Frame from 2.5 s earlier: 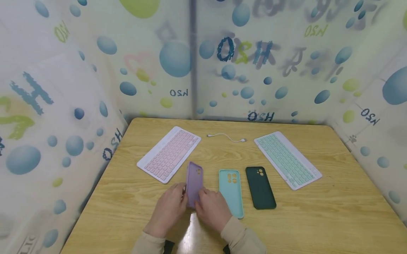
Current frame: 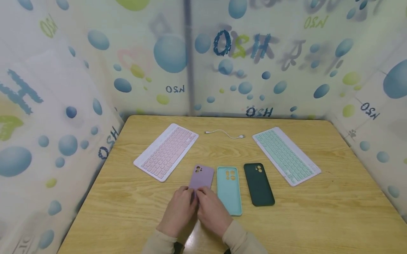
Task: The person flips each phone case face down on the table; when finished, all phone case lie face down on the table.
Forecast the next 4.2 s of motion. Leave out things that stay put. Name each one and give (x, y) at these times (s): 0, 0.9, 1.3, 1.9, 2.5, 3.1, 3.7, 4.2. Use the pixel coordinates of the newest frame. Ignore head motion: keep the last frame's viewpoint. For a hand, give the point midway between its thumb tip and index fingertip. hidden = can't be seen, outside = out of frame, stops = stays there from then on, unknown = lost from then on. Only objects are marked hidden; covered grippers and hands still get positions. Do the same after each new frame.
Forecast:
light blue phone case: (229, 190) (229, 190) (228, 191) (228, 191) (228, 190) (224, 188) (221, 185) (221, 185)
left hand: (192, 195) (191, 193) (215, 198) (220, 206) (217, 201) (217, 195) (220, 194) (222, 194)
right hand: (195, 196) (200, 192) (232, 192) (232, 199) (231, 199) (226, 199) (219, 198) (218, 201)

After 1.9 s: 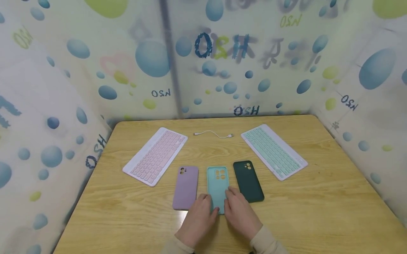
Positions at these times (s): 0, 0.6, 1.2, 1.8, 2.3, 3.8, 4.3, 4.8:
light blue phone case: (218, 190) (217, 189) (214, 187) (210, 185) (210, 185) (216, 184) stops
left hand: (211, 205) (207, 200) (206, 195) (209, 193) (211, 193) (214, 194) (214, 196) (214, 200)
right hand: (222, 197) (221, 198) (216, 198) (210, 197) (208, 201) (221, 191) (222, 194) (222, 197)

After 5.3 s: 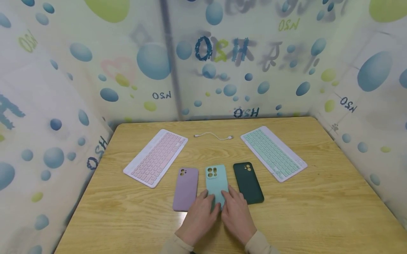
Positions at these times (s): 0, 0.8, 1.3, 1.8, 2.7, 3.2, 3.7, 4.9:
left hand: (213, 202) (213, 204) (214, 202) (224, 197) (245, 201) (244, 202) (245, 204) (247, 198)
right hand: (220, 199) (220, 199) (221, 198) (243, 186) (252, 191) (252, 192) (252, 192) (246, 190)

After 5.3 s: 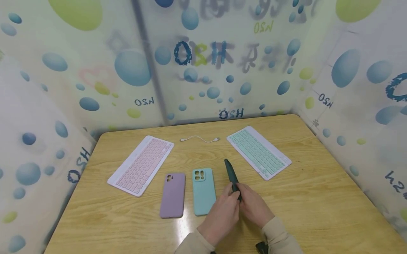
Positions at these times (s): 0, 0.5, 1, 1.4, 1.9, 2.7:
left hand: (235, 197) (235, 197) (234, 196) (236, 197) (242, 197) (240, 205)
right hand: (233, 191) (231, 191) (228, 193) (239, 181) (238, 182) (243, 185)

